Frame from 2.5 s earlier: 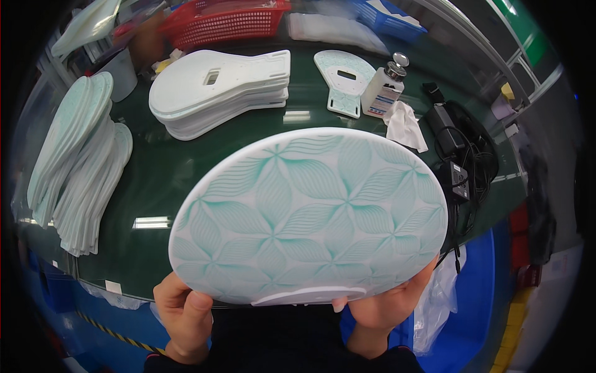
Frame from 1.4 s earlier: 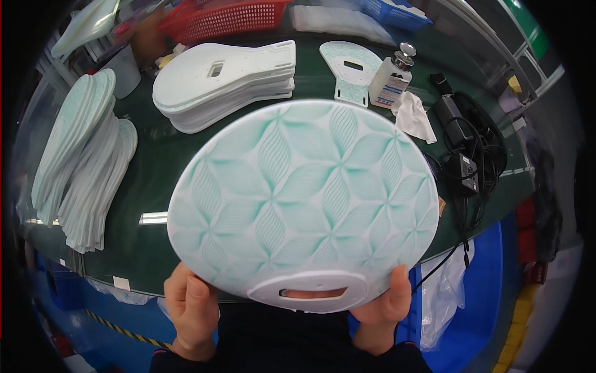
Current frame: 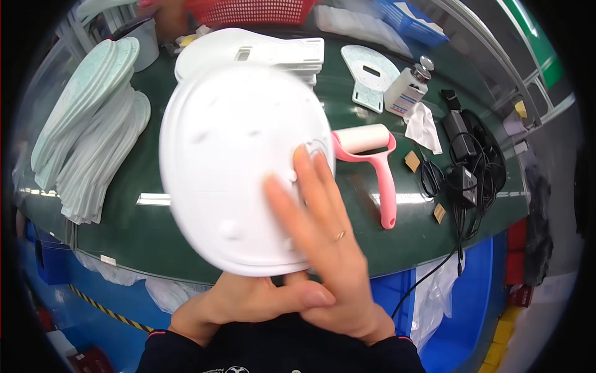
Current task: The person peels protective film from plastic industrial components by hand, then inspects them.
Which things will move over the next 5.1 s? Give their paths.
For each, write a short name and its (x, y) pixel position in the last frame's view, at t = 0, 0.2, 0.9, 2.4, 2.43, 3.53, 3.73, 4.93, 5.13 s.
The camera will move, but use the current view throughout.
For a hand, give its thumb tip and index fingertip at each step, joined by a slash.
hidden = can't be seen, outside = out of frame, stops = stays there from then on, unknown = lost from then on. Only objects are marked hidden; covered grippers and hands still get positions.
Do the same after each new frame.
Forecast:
white paddle-shaped pad with teal leaf pattern: (256, 177) (257, 165) (312, 217) (314, 234) (310, 234) (315, 217) (309, 234) (329, 199) (349, 217)
left hand: (333, 297)/(287, 172) (210, 192)/(252, 155) (203, 262)/(280, 193) (276, 260)/(254, 221) (275, 260)/(255, 221) (304, 309)/(260, 202) (304, 304)/(270, 223) (257, 240)/(231, 216) (265, 263)/(236, 237)
right hand: (289, 243)/(277, 190) (304, 269)/(293, 228) (404, 260)/(365, 212) (380, 219)/(348, 177) (379, 222)/(350, 178) (405, 239)/(409, 216) (383, 248)/(393, 221) (348, 264)/(372, 208) (353, 270)/(381, 217)

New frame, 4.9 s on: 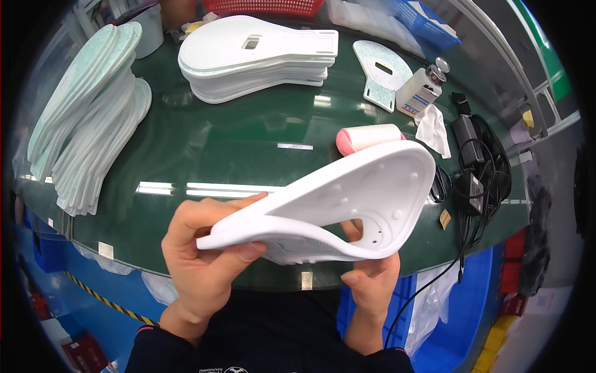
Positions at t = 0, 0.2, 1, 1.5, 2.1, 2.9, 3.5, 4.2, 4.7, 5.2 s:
white paddle-shaped pad with teal leaf pattern: (340, 205) (359, 225) (322, 271) (333, 256) (313, 227) (235, 79) (251, 32) (252, 40) stops
white paddle-shaped pad with teal leaf pattern: (69, 82) (69, 82) (69, 82) (69, 82) (69, 82) (69, 82) (69, 82) (69, 82) (59, 67) (260, 186)
left hand: (262, 246)/(234, 220) (268, 271)/(239, 243) (278, 254)/(277, 232) (297, 289)/(266, 256) (291, 258)/(274, 206) (142, 42)/(141, 39) (190, 36)/(186, 15) (131, 38)/(119, 14) (68, 66)/(68, 55) (187, 201)/(186, 167)
right hand: (354, 273)/(381, 215) (359, 279)/(389, 224) (341, 302)/(372, 262) (352, 268)/(352, 202) (371, 227)/(313, 209) (362, 110)/(348, 90) (324, 46)/(318, 31) (330, 66)/(336, 32) (325, 192)/(316, 160) (281, 270)/(309, 195)

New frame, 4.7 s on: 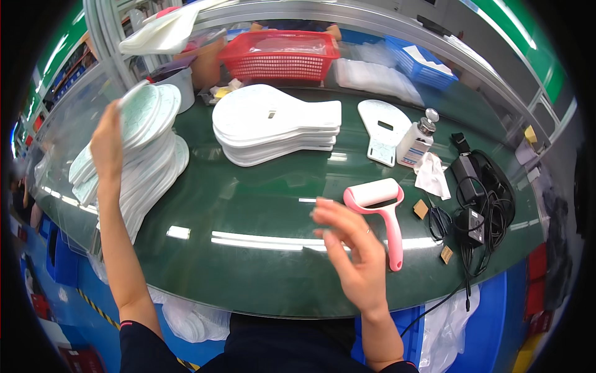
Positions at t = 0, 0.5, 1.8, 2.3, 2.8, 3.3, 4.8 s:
white paddle-shaped pad with teal leaf pattern: (125, 121) (284, 231) (339, 242) (362, 253) (356, 257) (342, 255) (387, 202)
left hand: (119, 113)/(117, 101) (236, 238)/(240, 216) (285, 270)/(274, 225) (276, 295)/(287, 253) (265, 290)/(278, 264) (241, 296)/(252, 254) (304, 304)/(326, 288)
right hand: (331, 236)/(324, 214) (298, 295)/(320, 239) (403, 264)/(398, 233) (448, 279)/(429, 245) (441, 282)/(428, 254) (438, 288)/(418, 251) (472, 192)/(435, 155)

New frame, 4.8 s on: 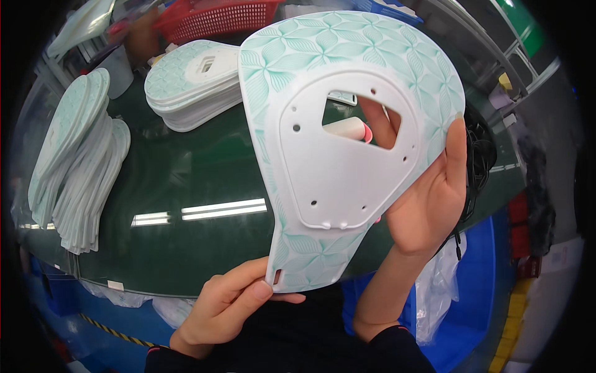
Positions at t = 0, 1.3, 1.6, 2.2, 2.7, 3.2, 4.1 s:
white paddle-shaped pad with teal leaf pattern: (349, 140) (203, 184) (247, 197) (320, 180) (320, 145) (311, 174) (285, 260)
left hand: (266, 286)/(290, 260) (132, 230)/(212, 170) (109, 227)/(181, 152) (229, 264)/(215, 189) (288, 330)/(303, 269) (271, 327)/(274, 294) (258, 294)/(248, 286)
right hand: (461, 123)/(407, 76) (276, 272)/(263, 207) (381, 254)/(353, 189) (426, 190)/(353, 147) (459, 114)/(376, 63) (403, 142)/(345, 92) (332, 275)/(347, 191)

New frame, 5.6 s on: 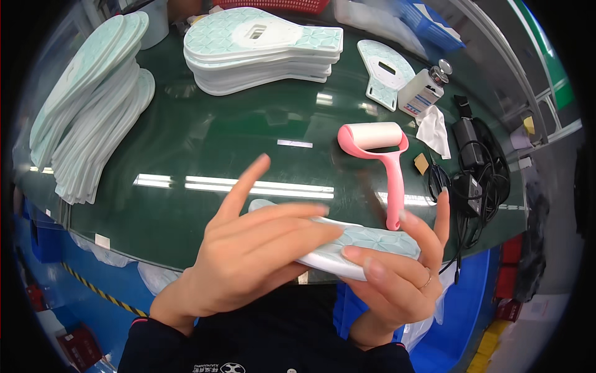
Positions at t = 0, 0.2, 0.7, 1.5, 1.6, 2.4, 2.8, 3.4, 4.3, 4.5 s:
white paddle-shaped pad with teal leaf pattern: (345, 247) (330, 226) (380, 244) (344, 232) (343, 236) (308, 202) (249, 99) (260, 33) stops
left hand: (312, 263)/(328, 222) (299, 258)/(298, 223) (280, 273)/(253, 245) (284, 231)/(270, 217) (289, 233)/(271, 224) (274, 164)/(282, 128) (165, 42)/(166, 17) (202, 33)/(203, 19) (106, 49)/(100, 47) unknown
right hand: (344, 276)/(400, 242) (364, 285)/(457, 196) (412, 269)/(464, 201) (371, 260)/(412, 194) (373, 255)/(403, 192) (366, 224)/(320, 198) (339, 179)/(338, 146) (323, 41)/(344, 20) (347, 156)/(347, 112) (324, 189)/(319, 149)

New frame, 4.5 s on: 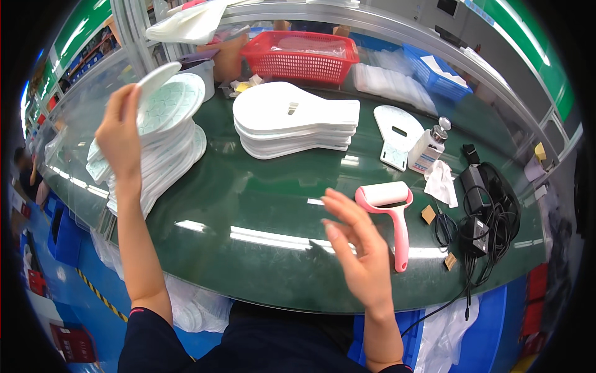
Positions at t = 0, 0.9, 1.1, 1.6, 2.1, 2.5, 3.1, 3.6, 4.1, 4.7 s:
white paddle-shaped pad with teal leaf pattern: (138, 98) (304, 235) (307, 235) (310, 242) (350, 235) (367, 246) (358, 237) (359, 236) (364, 245) (362, 248)
left hand: (135, 91)/(133, 86) (291, 229)/(299, 202) (297, 243)/(303, 216) (266, 226)/(265, 202) (295, 277)/(277, 202) (289, 289)/(294, 237) (304, 292)/(294, 218) (274, 249)/(289, 219) (268, 269)/(289, 242) (269, 275)/(290, 251)
right hand: (334, 230)/(331, 202) (360, 271)/(379, 229) (353, 255)/(380, 226) (341, 256)/(346, 237) (437, 270)/(420, 234) (434, 289)/(452, 262) (453, 284)/(441, 248) (449, 284)/(438, 252) (440, 284)/(428, 253) (442, 284)/(429, 251)

